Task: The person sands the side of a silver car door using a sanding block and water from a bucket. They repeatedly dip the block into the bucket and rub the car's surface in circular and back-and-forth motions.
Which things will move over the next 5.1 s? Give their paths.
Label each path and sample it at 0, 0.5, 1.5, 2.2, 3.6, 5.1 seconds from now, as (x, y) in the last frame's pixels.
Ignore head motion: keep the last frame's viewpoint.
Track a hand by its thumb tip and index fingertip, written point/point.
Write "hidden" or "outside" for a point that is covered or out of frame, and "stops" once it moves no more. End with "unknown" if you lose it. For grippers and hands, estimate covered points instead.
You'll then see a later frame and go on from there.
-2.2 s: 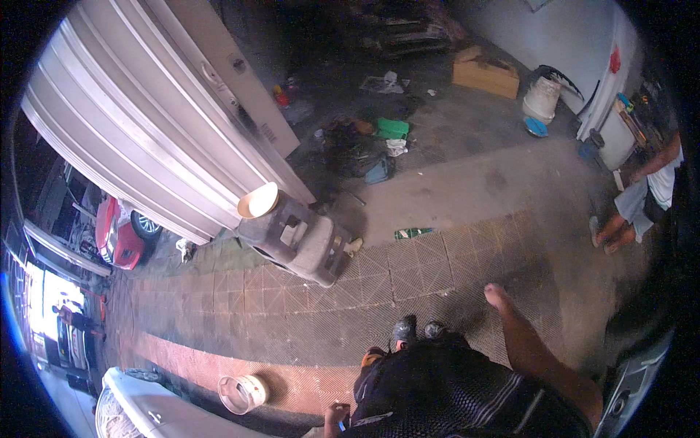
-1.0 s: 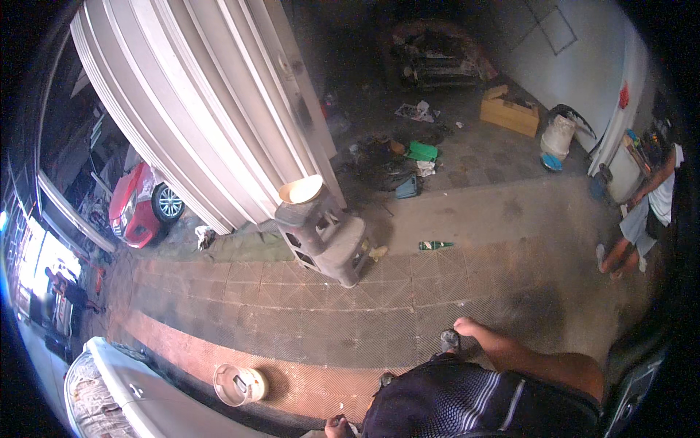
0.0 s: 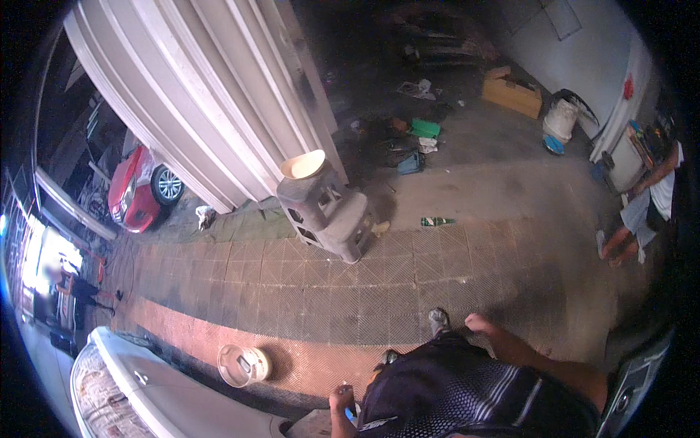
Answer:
blue and black sanding block: (350, 410) (364, 423) (336, 432) (337, 419) (291, 416) (183, 388)
left hand: (354, 385)/(350, 386) (364, 401)/(360, 398) (337, 412)/(334, 408) (340, 395)/(340, 395) (294, 411)/(285, 417) (189, 393)/(199, 394)
right hand: (471, 326)/(472, 328) (469, 324)/(470, 326) (441, 338)/(444, 338) (455, 340)/(457, 341) (283, 315)/(285, 311) (174, 383)/(179, 390)

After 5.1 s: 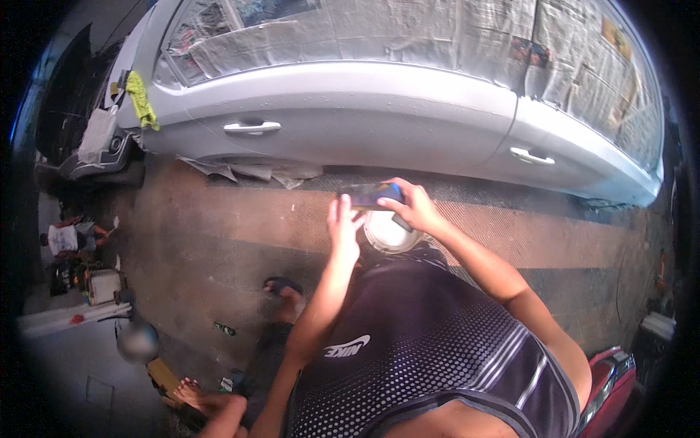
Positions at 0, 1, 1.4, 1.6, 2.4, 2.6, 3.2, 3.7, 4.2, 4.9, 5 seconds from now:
blue and black sanding block: (371, 196) (354, 224) (368, 211) (358, 208) (353, 296) (342, 278) (331, 277) (327, 289) (329, 257) (352, 230) (345, 230)
left hand: (344, 195)/(347, 195) (323, 228)/(303, 202) (361, 231)/(355, 193) (357, 226)/(343, 196) (363, 293)/(344, 283) (350, 269)/(329, 261) (330, 260)/(326, 266) (324, 274)/(316, 278) (323, 249)/(318, 253) (336, 222)/(339, 226) (332, 228)/(337, 230)
right hand: (380, 201)/(383, 187) (359, 235)/(362, 217) (360, 220)/(366, 207) (354, 219)/(357, 198) (505, 207)/(506, 205) (495, 212)/(495, 210) (500, 255)/(499, 256) (485, 208)/(484, 208) (367, 219)/(367, 216) (346, 223)/(351, 222) (339, 222)/(345, 225)

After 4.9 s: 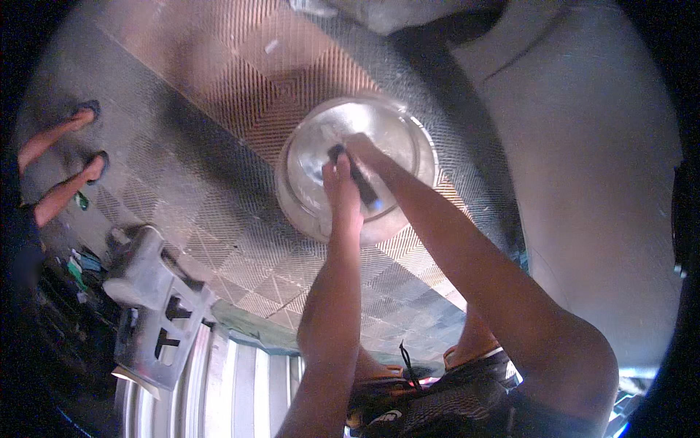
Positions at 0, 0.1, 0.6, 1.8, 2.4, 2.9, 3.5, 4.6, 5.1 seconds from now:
blue and black sanding block: (357, 178) (353, 184) (384, 316) hidden (652, 341) hidden hidden hidden hidden
left hand: (340, 144)/(333, 144) (333, 165)/(331, 161) (381, 339)/(299, 252) unknown
right hand: (338, 136)/(344, 136) (334, 134)/(336, 142) (572, 404)/(596, 398) (629, 354)/(637, 347) (628, 350)/(637, 349) (628, 351)/(638, 351) (633, 349)/(642, 358) (632, 353)/(638, 358) (632, 350)/(643, 348)

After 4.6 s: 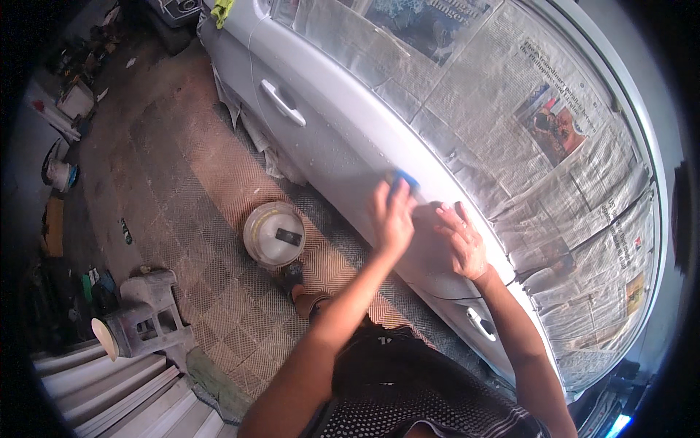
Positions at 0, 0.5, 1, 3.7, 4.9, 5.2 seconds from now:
blue and black sanding block: (401, 183) (367, 139) (334, 125) (307, 112) (333, 140) (437, 220)
left hand: (406, 194)/(393, 180) (377, 146)/(367, 137) (343, 129)/(330, 122) (329, 126)/(318, 116) (345, 144)/(331, 135) (429, 214)/(417, 202)
right hand: (455, 242)/(440, 228) (452, 241)/(440, 221) (458, 244)/(446, 228) (460, 243)/(444, 232) (457, 242)/(451, 218) (462, 245)/(457, 221)

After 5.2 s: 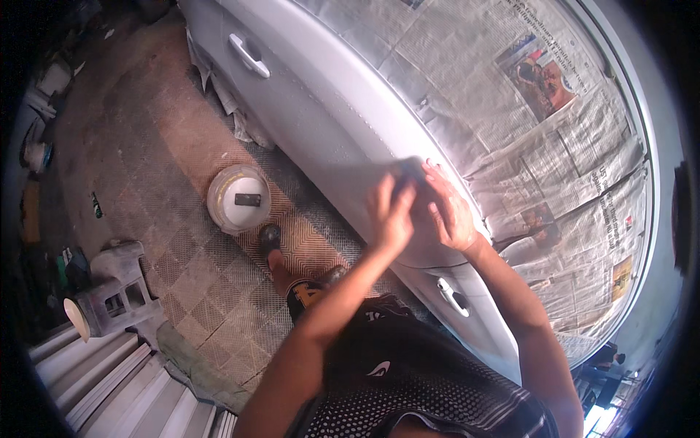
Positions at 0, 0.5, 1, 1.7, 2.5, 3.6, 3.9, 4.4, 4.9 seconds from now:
blue and black sanding block: (406, 173) (385, 150) (302, 75) (250, 148) (187, 277) (282, 66) (363, 128) (326, 110) (279, 80)
left hand: (397, 166)/(385, 152) (382, 157)/(372, 139) (333, 93)/(319, 80) (246, 134)/(234, 123) (185, 262)/(175, 256) (301, 77)/(289, 62) (364, 136)/(355, 118) (340, 118)/(328, 106) (291, 83)/(278, 75)
right hand: (433, 201)/(427, 172) (433, 195)/(427, 169) (431, 194)/(423, 168) (423, 191)/(411, 169) unknown

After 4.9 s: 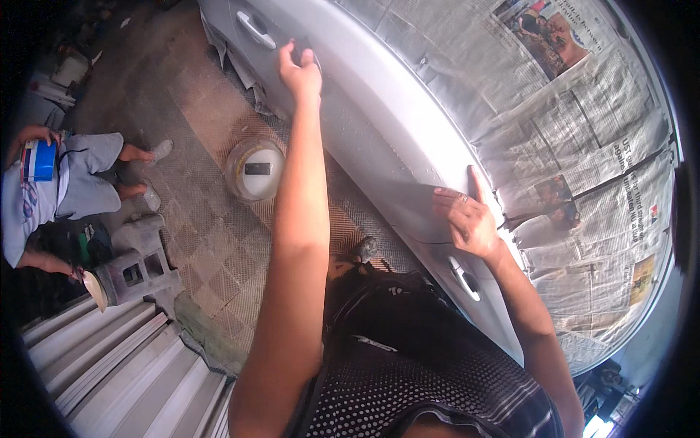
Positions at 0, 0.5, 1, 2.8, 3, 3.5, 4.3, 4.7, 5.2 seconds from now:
blue and black sanding block: (300, 55) (318, 49) (346, 69) (410, 146) (333, 62) (292, 30) (265, 186) (268, 330) (231, 224)
left hand: (312, 58)/(299, 50) (329, 59)/(317, 48) (354, 81)/(342, 63) (370, 91)/(356, 76) (338, 68)/(326, 54) (315, 42)/(304, 31) (264, 173)/(253, 160) (267, 314)/(258, 307) (232, 215)/(223, 203)
right hand: (455, 218)/(443, 217) (457, 222)/(446, 220) (457, 223)/(446, 220) (454, 221)/(441, 217) (453, 217)/(441, 215) (456, 219)/(444, 218) (446, 210)/(435, 191) (395, 170)/(396, 128) (305, 65)/(308, 38)

